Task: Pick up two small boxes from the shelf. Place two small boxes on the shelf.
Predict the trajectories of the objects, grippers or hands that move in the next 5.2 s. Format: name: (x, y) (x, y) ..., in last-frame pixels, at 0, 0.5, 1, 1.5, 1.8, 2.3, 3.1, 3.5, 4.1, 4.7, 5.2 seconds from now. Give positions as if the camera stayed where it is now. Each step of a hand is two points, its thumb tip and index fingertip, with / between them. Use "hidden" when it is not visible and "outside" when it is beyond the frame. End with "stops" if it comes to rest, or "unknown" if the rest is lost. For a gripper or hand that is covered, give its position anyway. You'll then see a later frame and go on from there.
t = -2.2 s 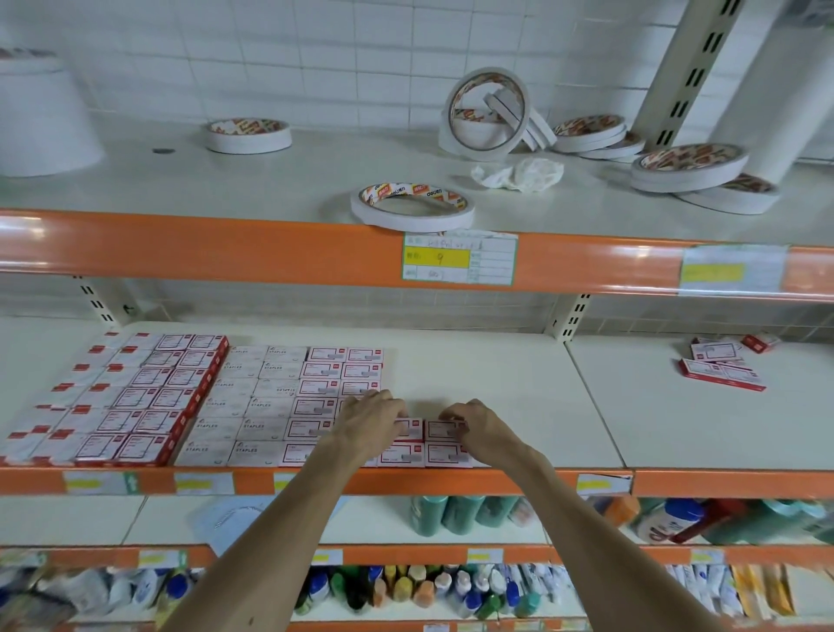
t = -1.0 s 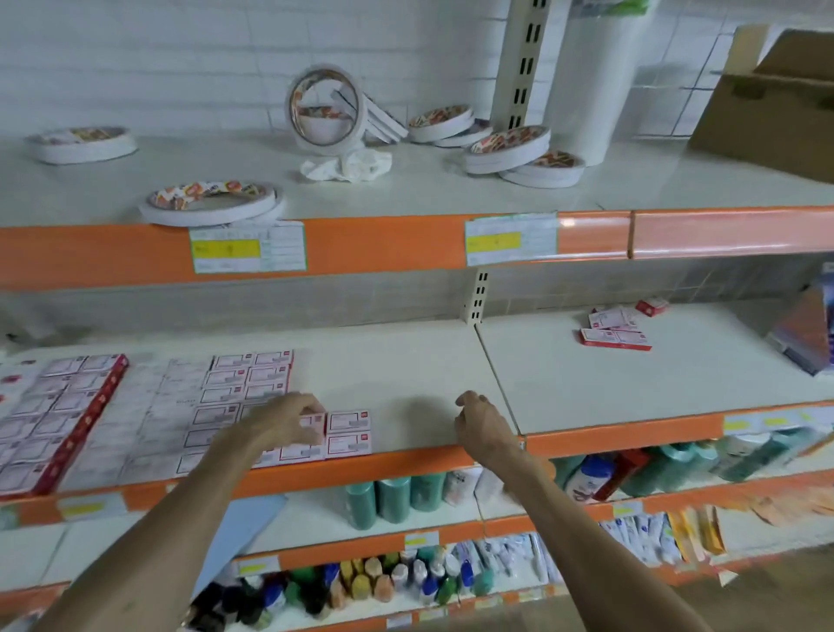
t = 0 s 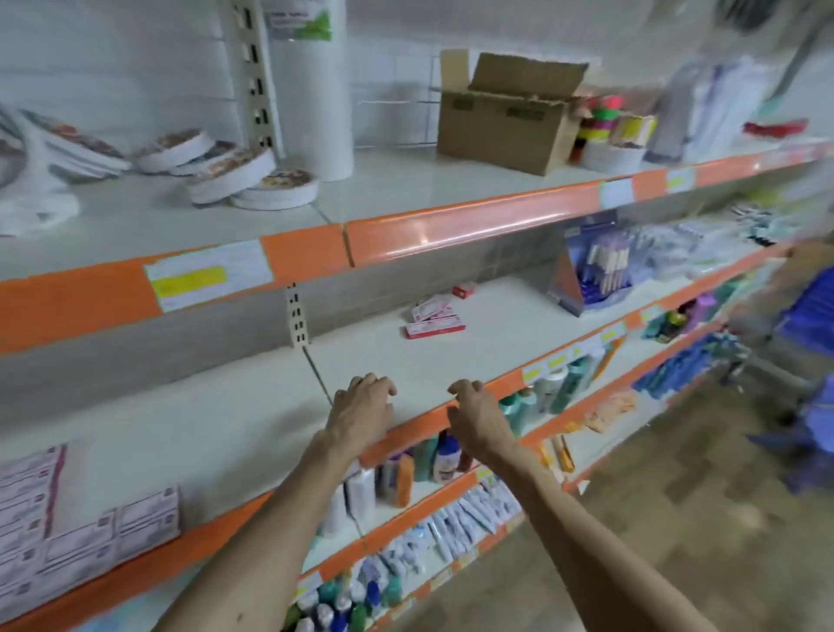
small red and white staple box: (420, 330) (420, 330) (420, 330) (426, 331) (432, 339) (428, 367) outside outside (103, 469) (112, 496) (109, 498)
small red and white staple box: (448, 324) (448, 324) (448, 324) (454, 325) (459, 335) (473, 349) (181, 504) (118, 507) (171, 442) (169, 473) (161, 477)
left hand: (386, 400)/(394, 387) (532, 376)/(533, 367) (438, 341)/(430, 329) (421, 339)/(413, 321) (435, 347)/(425, 332) (432, 369)/(419, 356) outside outside (92, 478)/(77, 455) (85, 499)/(96, 482) (74, 505)/(94, 479)
right hand: (456, 408)/(454, 389) (625, 394)/(627, 385) (509, 338)/(508, 326) (472, 330)/(464, 312) (473, 329)/(470, 322) (491, 340)/(485, 335) (208, 500)/(199, 480) (134, 507)/(122, 483) (177, 443)/(179, 423) (174, 464)/(166, 465) (171, 484)/(162, 467)

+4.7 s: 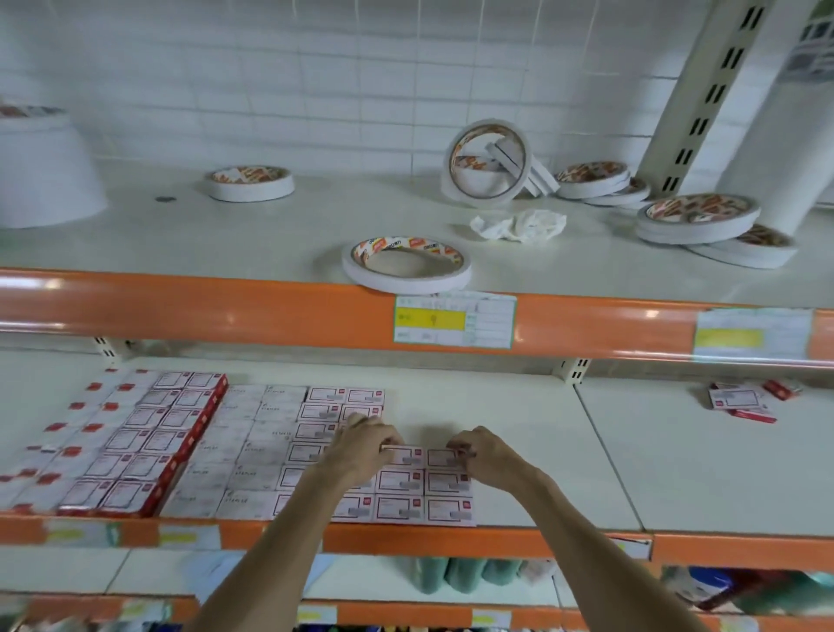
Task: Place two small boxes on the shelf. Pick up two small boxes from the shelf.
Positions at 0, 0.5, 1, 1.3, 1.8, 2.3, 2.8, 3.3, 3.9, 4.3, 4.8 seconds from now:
small red and white staple box: (734, 397) (734, 397) (734, 397) (734, 397) (734, 397) (734, 397) (732, 399) (721, 408) (745, 450) (646, 543) outside
small red and white staple box: (758, 398) (758, 398) (758, 398) (758, 398) (758, 398) (758, 398) (760, 399) (749, 402) (777, 429) (668, 483) (467, 575)
left hand: (399, 452)/(403, 440) (390, 453)/(402, 436) (490, 431)/(498, 417) (706, 490)/(710, 475) outside (768, 428)/(756, 409) (732, 413)/(722, 384) (726, 420)/(712, 402) (753, 469)/(725, 444) (657, 568)/(621, 532) outside
right hand: (461, 455)/(449, 451) (456, 472)/(446, 450) (570, 461)/(577, 433) outside outside outside (806, 407)/(776, 384) (796, 405)/(772, 392) (830, 442)/(808, 421) (723, 502)/(699, 477) (518, 611)/(486, 567)

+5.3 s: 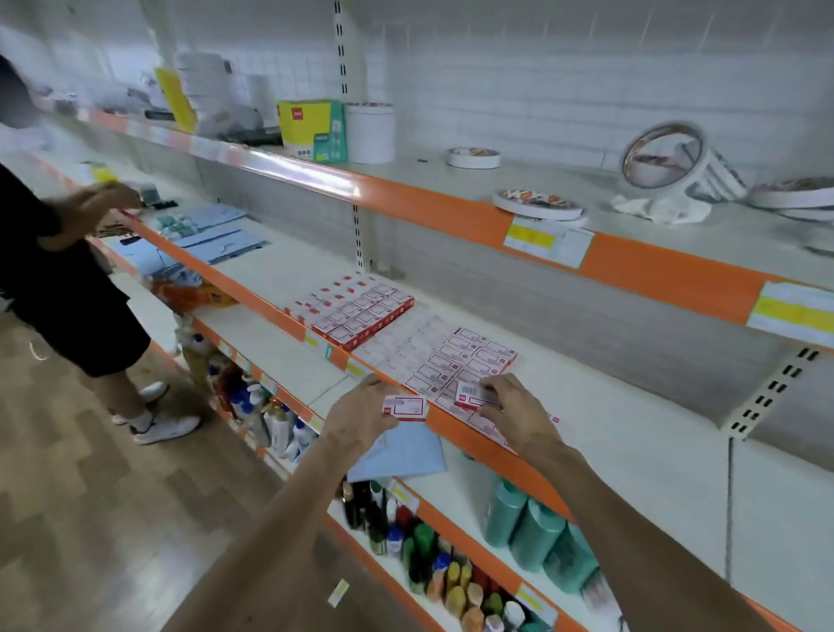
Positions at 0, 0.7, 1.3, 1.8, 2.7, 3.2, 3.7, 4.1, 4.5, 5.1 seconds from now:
small red and white staple box: (405, 408) (475, 368) (522, 372) (524, 382) (529, 382) (522, 383) (515, 384) stops
small red and white staple box: (472, 395) (540, 384) (577, 396) (567, 406) (576, 410) (561, 400) (549, 403) stops
left hand: (395, 415)/(396, 389) (468, 371)/(473, 349) (510, 370)/(522, 351) (513, 380)/(523, 362) (506, 360)/(554, 371) (511, 381)/(520, 368) (510, 376)/(513, 372) (506, 367)/(527, 363) (605, 429)/(633, 440) outside
right hand: (484, 408)/(482, 384) (543, 391)/(547, 376) (585, 405)/(584, 392) (578, 411)/(574, 398) (587, 414)/(584, 386) (574, 404)/(574, 398) (571, 409)/(559, 401) (583, 406)/(585, 387) (722, 562)/(737, 526) outside

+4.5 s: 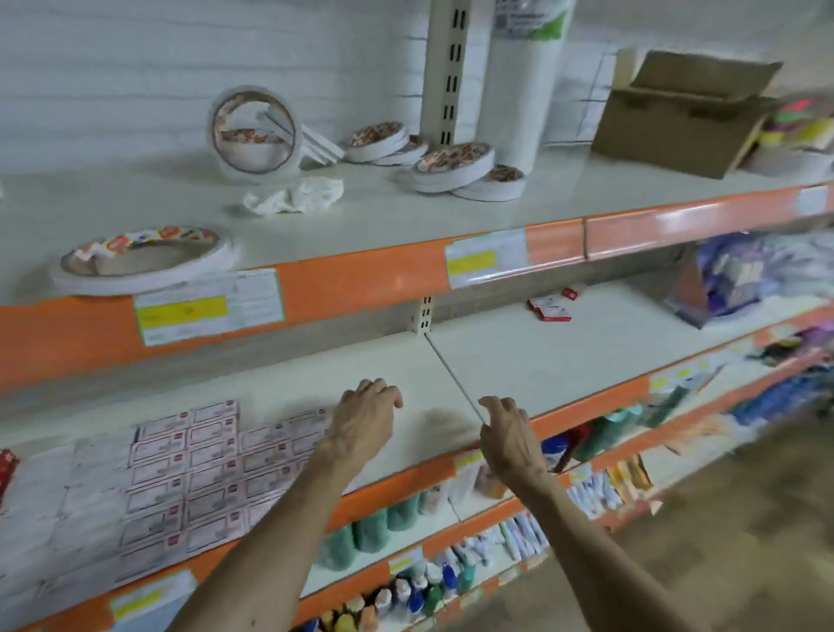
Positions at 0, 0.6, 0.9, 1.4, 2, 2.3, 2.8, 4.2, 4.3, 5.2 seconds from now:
small red and white staple box: (543, 302) (543, 302) (543, 302) (543, 302) (543, 302) (546, 304) (554, 314) (538, 374) (521, 387) outside
small red and white staple box: (555, 314) (555, 314) (555, 314) (555, 314) (555, 314) (559, 316) (590, 320) (587, 346) (564, 351) (335, 482)
left hand: (379, 407)/(401, 396) (655, 425)/(654, 417) (648, 390)/(648, 381) (631, 326)/(629, 319) (562, 319)/(558, 305) (547, 319)/(547, 297) (568, 314)/(556, 302) (561, 379)/(537, 363) (546, 394)/(519, 378) outside
right hand: (497, 430)/(485, 398) (753, 452)/(744, 422) (721, 410)/(710, 389) (684, 328)/(674, 313) (609, 312)/(601, 301) (575, 321)/(575, 308) (612, 310)/(601, 304) (613, 348)/(606, 339) (594, 355)/(584, 346) (368, 487)/(361, 461)

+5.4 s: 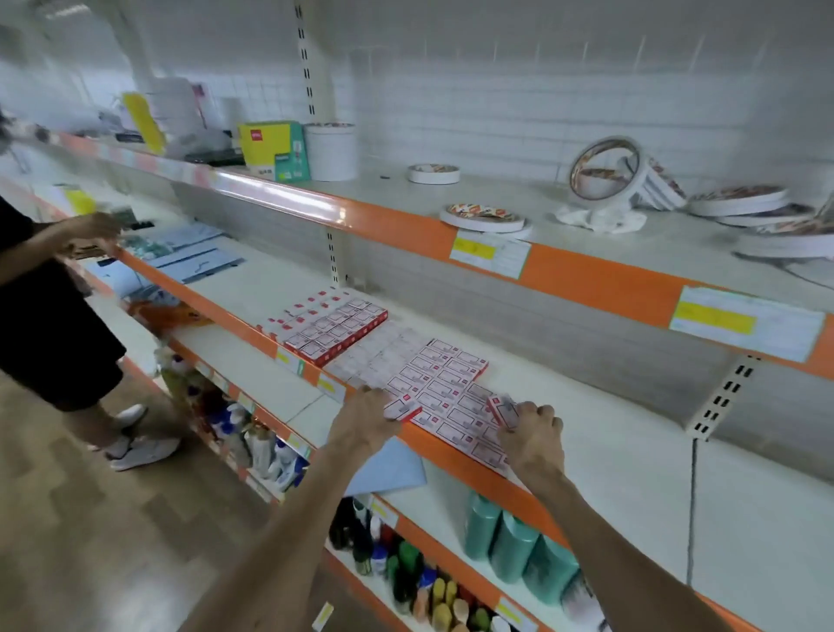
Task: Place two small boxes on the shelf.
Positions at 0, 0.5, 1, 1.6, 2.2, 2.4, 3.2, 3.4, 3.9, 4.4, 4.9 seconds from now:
small red and white staple box: (403, 409) (481, 374) (501, 370) (508, 373) (504, 376) (505, 383) (510, 384) (515, 392) (503, 385) (496, 385) (496, 386)
small red and white staple box: (502, 410) (544, 391) (553, 389) (550, 394) (550, 393) (550, 393) (550, 390) (559, 390) (556, 394) stops
left hand: (396, 423)/(385, 415) (474, 384)/(467, 375) (491, 375)/(495, 363) (503, 376)/(507, 357) (484, 363)/(526, 365) (497, 385)/(509, 368) (490, 365)/(522, 366) (522, 385)/(519, 378) (491, 377)/(520, 377) (481, 363)/(499, 372) (476, 357)/(491, 356)
right hand: (513, 429)/(524, 414) (548, 407)/(564, 398) (561, 405)/(573, 396) (555, 403)/(571, 395) (559, 400)/(572, 396) (553, 401)/(573, 399) (550, 399)/(573, 402) (552, 399)/(586, 403) (559, 405)/(575, 397) (544, 404)/(580, 406) (585, 409)/(572, 376)

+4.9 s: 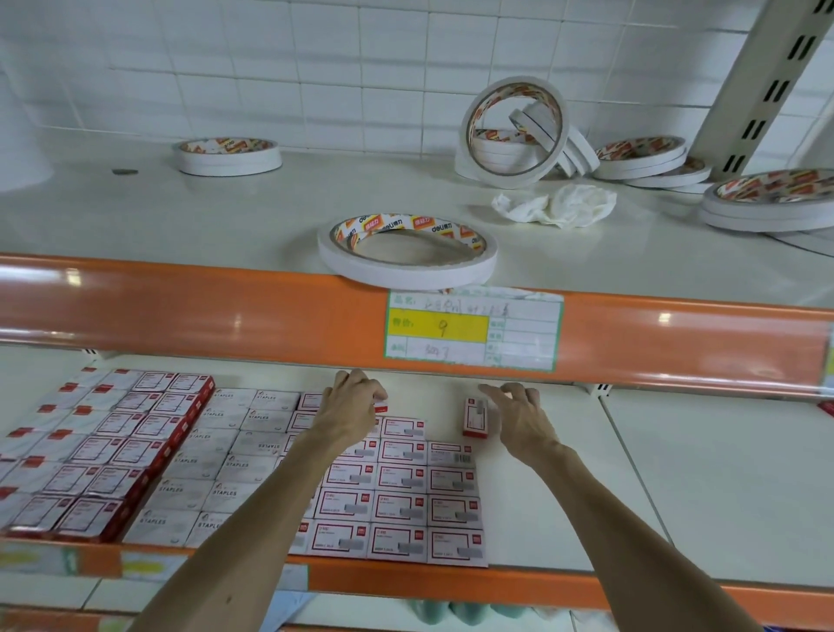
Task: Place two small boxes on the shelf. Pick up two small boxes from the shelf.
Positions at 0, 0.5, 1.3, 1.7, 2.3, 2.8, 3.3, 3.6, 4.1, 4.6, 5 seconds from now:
small red and white staple box: (476, 417) (459, 414) (451, 429) (446, 430) hidden hidden hidden hidden hidden hidden hidden
left hand: (369, 402)/(385, 392) (358, 397)/(370, 372) (343, 412)/(370, 386) (344, 415)/(369, 384) (482, 431)/(496, 407) outside outside outside outside outside outside
right hand: (515, 419)/(484, 383) (478, 422)/(480, 406) (476, 424)/(455, 415) (469, 425)/(438, 415) (611, 476)/(613, 447) outside outside outside outside outside outside

